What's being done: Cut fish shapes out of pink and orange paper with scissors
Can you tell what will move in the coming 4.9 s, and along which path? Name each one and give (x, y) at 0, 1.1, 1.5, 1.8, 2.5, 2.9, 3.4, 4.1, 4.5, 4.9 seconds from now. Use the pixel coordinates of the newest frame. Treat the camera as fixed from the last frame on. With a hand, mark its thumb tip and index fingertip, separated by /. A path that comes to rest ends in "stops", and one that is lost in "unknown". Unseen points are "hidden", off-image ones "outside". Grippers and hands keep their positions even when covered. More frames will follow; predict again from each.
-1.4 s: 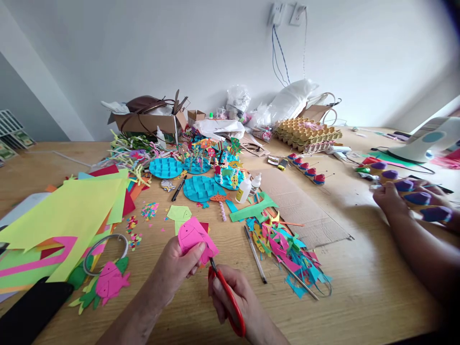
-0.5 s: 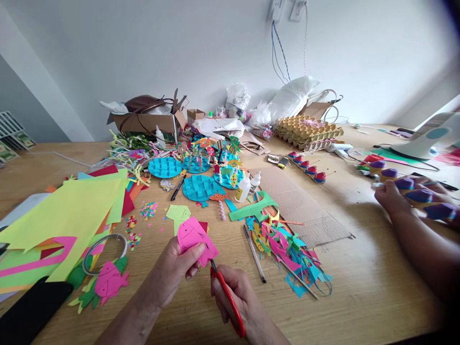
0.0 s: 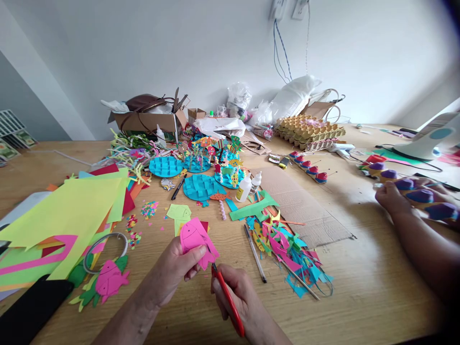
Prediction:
pink paper with fish drawing: (198, 242) (198, 246) (199, 246) (198, 246) (198, 248) (198, 247) (199, 248) (206, 255) (210, 259) (209, 261)
left hand: (208, 247)/(201, 260) (206, 246)/(200, 263) (206, 246)/(201, 264) (204, 245)/(201, 261) (204, 245)/(199, 262) (204, 244)/(199, 262) (206, 245)/(201, 263) (204, 242)/(197, 248) (211, 252)/(205, 255) (210, 248)/(202, 259)

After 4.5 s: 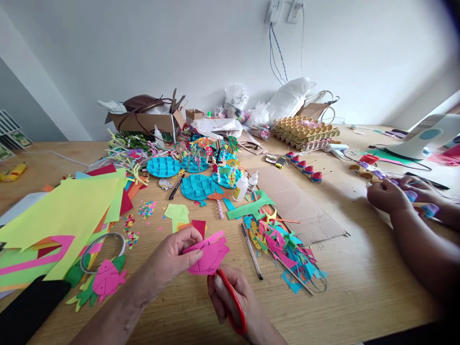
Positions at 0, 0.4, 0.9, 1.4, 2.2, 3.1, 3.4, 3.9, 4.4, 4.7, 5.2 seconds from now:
pink paper with fish drawing: (207, 256) (206, 258) (208, 257) (212, 258) (213, 258) (211, 263) (208, 269) (206, 269) (206, 269) (203, 270) (209, 242)
red-handled scissors: (229, 295) (228, 294) (227, 296) (229, 299) (230, 299) (233, 300) (235, 300) (235, 300) (235, 299) (235, 298) (230, 282)
left hand: (207, 249)/(202, 252) (207, 245)/(199, 256) (209, 243)/(202, 256) (211, 246)/(204, 260) (212, 246)/(206, 261) (211, 251)/(201, 261) (210, 255)/(201, 263) (208, 257)/(201, 263) (209, 257)/(200, 264) (210, 259)/(198, 264) (205, 237)/(207, 243)
right hand: (215, 273)/(213, 297) (213, 273)/(212, 297) (212, 273)/(208, 295) (214, 274)/(203, 300) (215, 274)/(207, 301) (216, 280)/(223, 303) (215, 283)/(229, 304) (216, 281)/(229, 304) (214, 285)/(231, 303) (216, 285)/(236, 301) (215, 264)/(220, 285)

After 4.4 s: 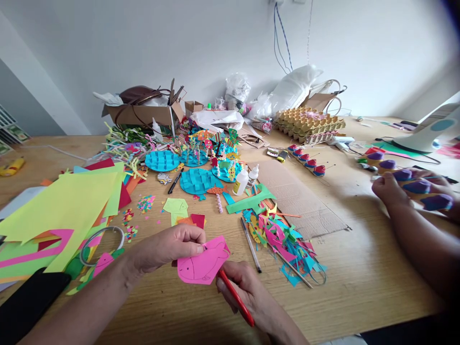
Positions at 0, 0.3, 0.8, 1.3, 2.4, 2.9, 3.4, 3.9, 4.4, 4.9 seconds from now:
pink paper with fish drawing: (203, 264) (200, 265) (206, 237) (188, 232) (196, 242) (200, 242) (201, 243) (199, 245) (195, 246) (198, 240)
red-handled scissors: (233, 292) (233, 292) (228, 276) (229, 292) (227, 281) (228, 281) (228, 282) (230, 285) stops
left hand: (206, 252)/(197, 258) (207, 253)/(195, 258) (202, 231)/(205, 237) (193, 226)/(191, 230) (204, 233)/(204, 239) (207, 234)/(208, 238) (208, 234)/(209, 240) (207, 236)/(208, 240) (208, 241)/(203, 247) (208, 239)/(205, 249)
right hand: (212, 279)/(228, 296) (214, 279)/(234, 294) (213, 258)/(218, 278) (213, 282)/(229, 304) (210, 265)/(217, 291) (213, 264)/(217, 288) (215, 265)/(218, 289) (215, 269)/(224, 293) (217, 274)/(230, 297) (219, 269)/(226, 294)

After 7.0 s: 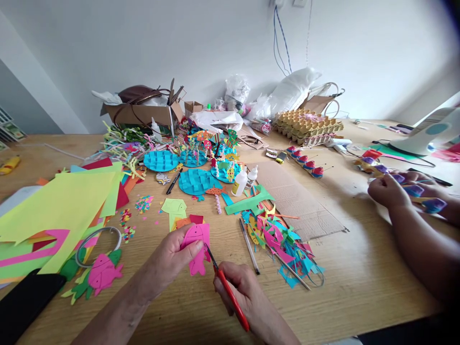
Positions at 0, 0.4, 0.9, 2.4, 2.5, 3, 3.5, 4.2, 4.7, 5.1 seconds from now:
pink paper with fish drawing: (197, 247) (197, 251) (197, 251) (203, 254) (203, 254) (203, 256) (204, 256) (206, 258) (208, 261) (206, 263)
left hand: (206, 242)/(200, 250) (208, 245)/(202, 251) (205, 244)/(202, 249) (209, 240)/(206, 251) (209, 240)/(206, 250) (210, 241)/(207, 253) (209, 242)/(209, 253) (211, 239)/(205, 253) (213, 242)/(209, 254) (211, 243)/(206, 256)
right hand: (212, 276)/(227, 298) (211, 277)/(231, 296) (212, 276)/(228, 297) (211, 272)/(214, 297) stops

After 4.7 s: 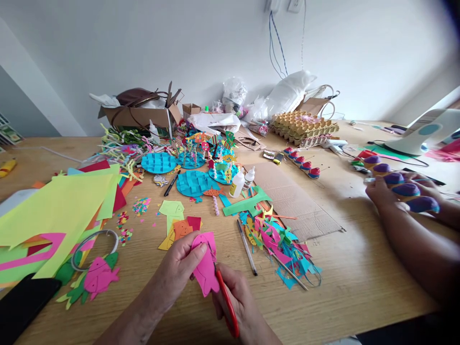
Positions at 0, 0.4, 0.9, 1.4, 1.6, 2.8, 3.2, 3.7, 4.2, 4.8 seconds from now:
pink paper with fish drawing: (205, 263) (203, 264) (201, 266) (200, 269) (200, 269) (198, 274) (196, 279) (192, 281) (192, 283) (190, 289)
left hand: (209, 243)/(206, 255) (208, 244)/(202, 257) (206, 243)/(200, 258) (206, 245)/(203, 257) (207, 245)/(203, 258) (205, 246)/(199, 263) (207, 248)/(197, 266) (207, 253)/(192, 268) (207, 255)/(193, 269) (209, 259)/(195, 273)
right hand: (213, 274)/(212, 300) (210, 275)/(213, 300) (208, 275)/(211, 301) (208, 275)/(212, 301) (208, 276)/(212, 302) (207, 276)/(216, 301) (206, 276)/(213, 300) (206, 279)/(217, 302) (207, 282)/(214, 304) (211, 284)/(222, 309)

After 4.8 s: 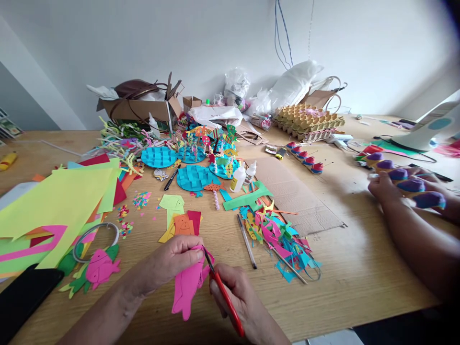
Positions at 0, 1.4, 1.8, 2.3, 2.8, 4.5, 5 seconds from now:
pink paper with fish drawing: (189, 282) (176, 280) (177, 279) (180, 261) (180, 235) (182, 240) (179, 239)
red-handled scissors: (224, 294) (226, 296) (226, 296) (226, 288) (218, 277) (219, 280) (219, 282)
left hand: (208, 252)/(194, 266) (207, 259)/(190, 268) (208, 260)/(191, 269) (203, 242)/(198, 251) (197, 235)/(195, 253) (202, 232)/(196, 247) (199, 237)/(193, 254)
right hand: (211, 277)/(221, 301) (212, 285)/(226, 302) (211, 283)/(228, 299) (211, 275)/(227, 295) (207, 257)/(207, 280) (209, 262)/(212, 285) (209, 266)/(213, 288)

